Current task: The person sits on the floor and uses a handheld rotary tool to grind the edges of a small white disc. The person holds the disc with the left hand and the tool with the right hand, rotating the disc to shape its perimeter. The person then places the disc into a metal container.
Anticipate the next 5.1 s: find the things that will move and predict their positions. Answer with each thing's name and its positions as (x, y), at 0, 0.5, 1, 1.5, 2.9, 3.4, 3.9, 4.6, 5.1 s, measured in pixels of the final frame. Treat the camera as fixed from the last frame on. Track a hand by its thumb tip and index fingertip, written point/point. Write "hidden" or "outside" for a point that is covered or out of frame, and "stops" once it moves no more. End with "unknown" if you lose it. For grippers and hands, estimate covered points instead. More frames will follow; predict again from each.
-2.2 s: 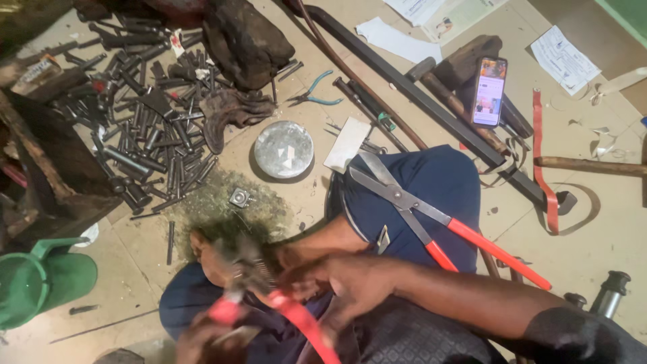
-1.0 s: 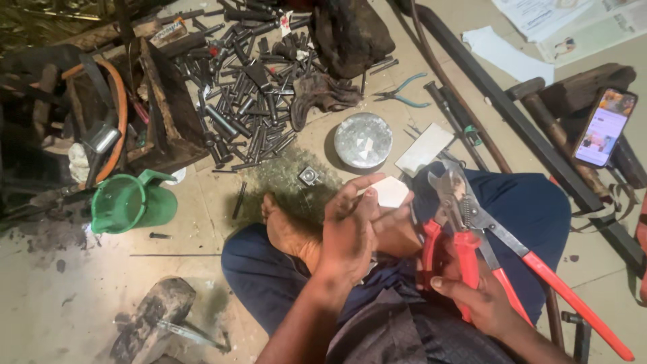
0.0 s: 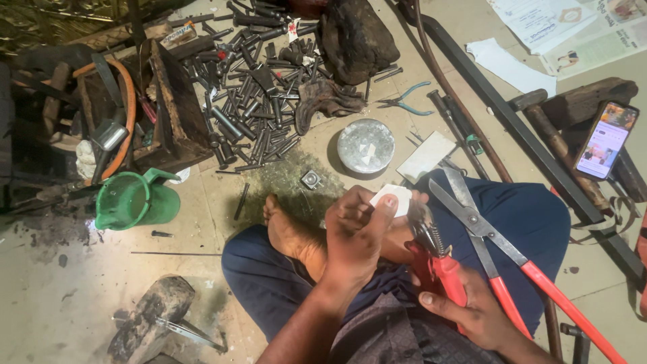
small red-handled spring snips: (440, 256) (438, 259) (439, 260) (439, 261) (436, 269) (431, 267) (437, 271) stops
small white disc: (392, 200) (392, 205) (393, 207) (392, 209) (389, 219) (378, 220) (383, 223) stops
left hand: (389, 197)/(388, 207) (389, 201)/(394, 206) (393, 206)/(398, 203) (393, 208)/(399, 199) (390, 221)/(390, 225) (382, 212)/(389, 214) (391, 216)/(397, 226) (389, 217)/(394, 228) (393, 216)/(398, 223)
right hand: (423, 298)/(412, 255) (423, 301)/(413, 262) (423, 302)/(412, 261) (426, 302)/(419, 257) (426, 306)/(421, 260) (423, 309)/(416, 260) (425, 309)/(421, 288) (429, 315)/(417, 292) (430, 315)/(418, 293)

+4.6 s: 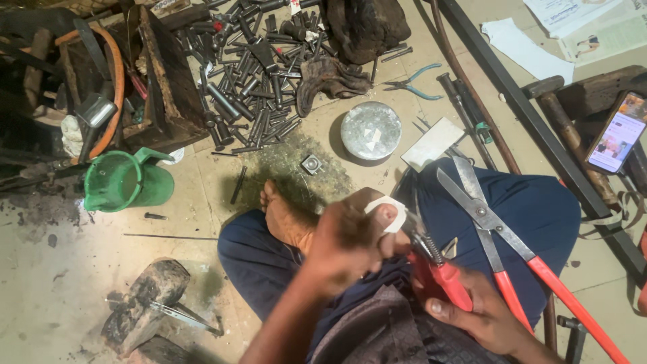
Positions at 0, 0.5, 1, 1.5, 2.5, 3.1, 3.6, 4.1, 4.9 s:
small red-handled spring snips: (438, 264) (441, 263) (441, 267) (435, 269) (430, 272) (433, 272) (431, 272) (426, 277) (427, 280)
small white disc: (387, 213) (390, 216) (389, 220) (385, 221) (376, 226) (379, 224) (378, 226) (373, 233) (374, 236)
left hand: (395, 208)/(399, 219) (399, 208)/(403, 214) (396, 212)/(400, 224) (392, 214)/(396, 230) (381, 218)/(386, 233) (382, 224)/(390, 231) (384, 224)/(393, 234) (376, 231)/(383, 243) (381, 238)/(380, 276)
right hand: (429, 306)/(417, 283) (430, 306)/(418, 284) (430, 311)/(421, 281) (423, 306)/(417, 268) (424, 314)/(416, 269) (422, 310)/(416, 259) (425, 315)/(415, 270) (425, 317)/(412, 263) (422, 316)/(414, 262)

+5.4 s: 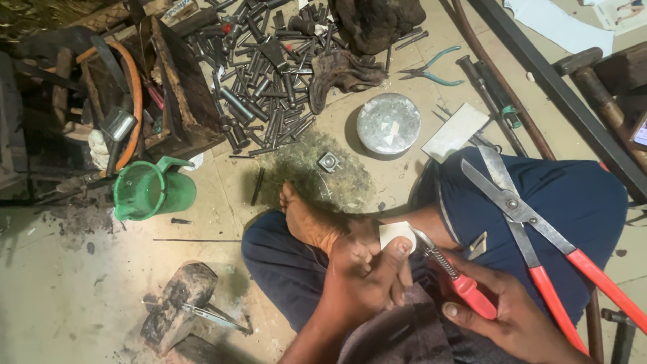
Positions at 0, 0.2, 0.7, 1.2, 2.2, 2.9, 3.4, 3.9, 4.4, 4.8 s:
left hand: (405, 241)/(403, 275) (403, 243)/(402, 277) (391, 237)/(396, 247) (394, 232)/(405, 240) (390, 219)/(406, 227) (405, 229)/(418, 239) (401, 233)/(405, 250) (400, 242)/(405, 254) (397, 241)/(402, 259) (393, 245)/(397, 264)

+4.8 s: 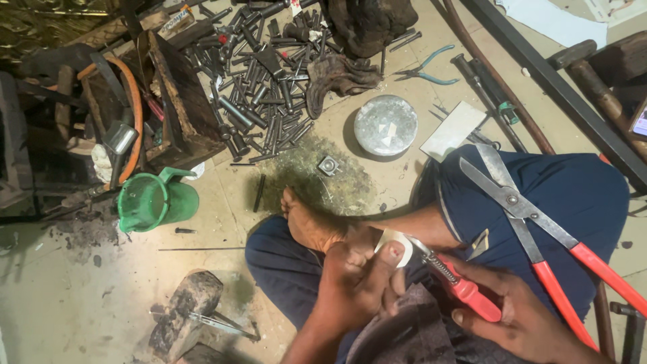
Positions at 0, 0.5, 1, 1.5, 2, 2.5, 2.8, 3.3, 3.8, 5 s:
small red-handled spring snips: (456, 282) (461, 277) (459, 280) (470, 283) (462, 282) (462, 283) (458, 286) (457, 281) (465, 282) (467, 276)
small white disc: (394, 248) (401, 238) (393, 243) (408, 244) (401, 246) (399, 249) (394, 254) (395, 243) (405, 243) (400, 228)
left hand: (395, 247)/(400, 265) (398, 242)/(411, 260) (394, 246)/(396, 278) (412, 251)/(417, 265) (403, 253)/(408, 272) (401, 255)/(404, 274) (396, 259)/(398, 276) (397, 248)/(407, 266) (411, 252)/(426, 262) (391, 228)/(414, 238)

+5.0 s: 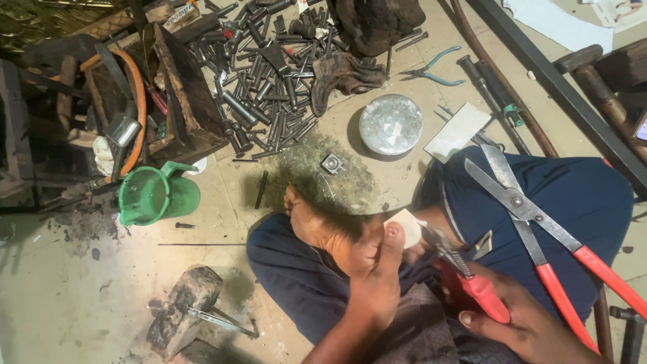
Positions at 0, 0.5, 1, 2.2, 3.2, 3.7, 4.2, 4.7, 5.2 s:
small white disc: (403, 227) (398, 222) (417, 233) (408, 238) (415, 228) (418, 232) (411, 236) (400, 244) (407, 251)
left hand: (395, 227)/(417, 238) (393, 218)/(411, 225) (421, 233)/(432, 234) (404, 233)/(415, 247) (416, 234)/(429, 245) (420, 236)/(430, 249) (407, 237)/(419, 255) (396, 244)/(409, 259) (406, 252)/(423, 260)
right hand: (463, 320)/(441, 261) (462, 319)/(440, 263) (461, 315)/(444, 265) (468, 317)/(445, 263) (462, 307)/(453, 261) (459, 309)/(450, 266) (467, 320)/(446, 261) (467, 324)/(442, 262) (457, 323)/(438, 263)

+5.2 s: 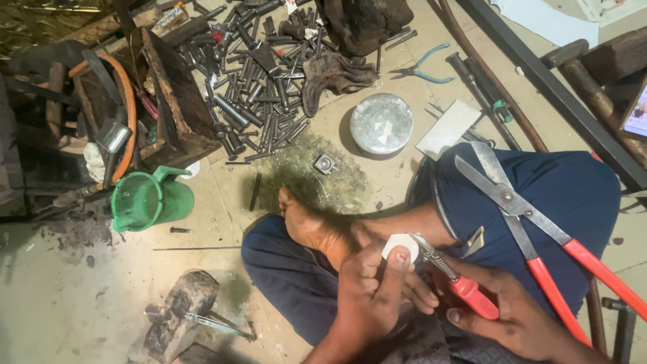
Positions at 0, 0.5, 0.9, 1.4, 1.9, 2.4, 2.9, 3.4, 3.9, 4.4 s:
small red-handled spring snips: (457, 280) (455, 282) (460, 288) (465, 268) (472, 268) (477, 273) (476, 275) (461, 278) (463, 280) (458, 278)
small white disc: (400, 249) (397, 252) (392, 257) (404, 228) (415, 225) (421, 229) (418, 234) (408, 241) stops
left hand: (399, 250)/(416, 258) (395, 251)/(411, 262) (390, 255)/(403, 259) (400, 226)/(411, 221) (409, 221)/(427, 215) (416, 222)/(433, 216) (414, 226)/(425, 235) (405, 235)/(403, 243) (404, 240)/(394, 261) (397, 233)/(401, 243)
right hand: (453, 319)/(432, 260) (462, 320)/(439, 259) (467, 319)/(438, 263) (459, 308)/(440, 265) (460, 315)/(437, 264) (462, 316)/(443, 266) (465, 313)/(450, 262) (454, 312)/(443, 259) (450, 312)/(434, 268) (454, 315)/(433, 262)

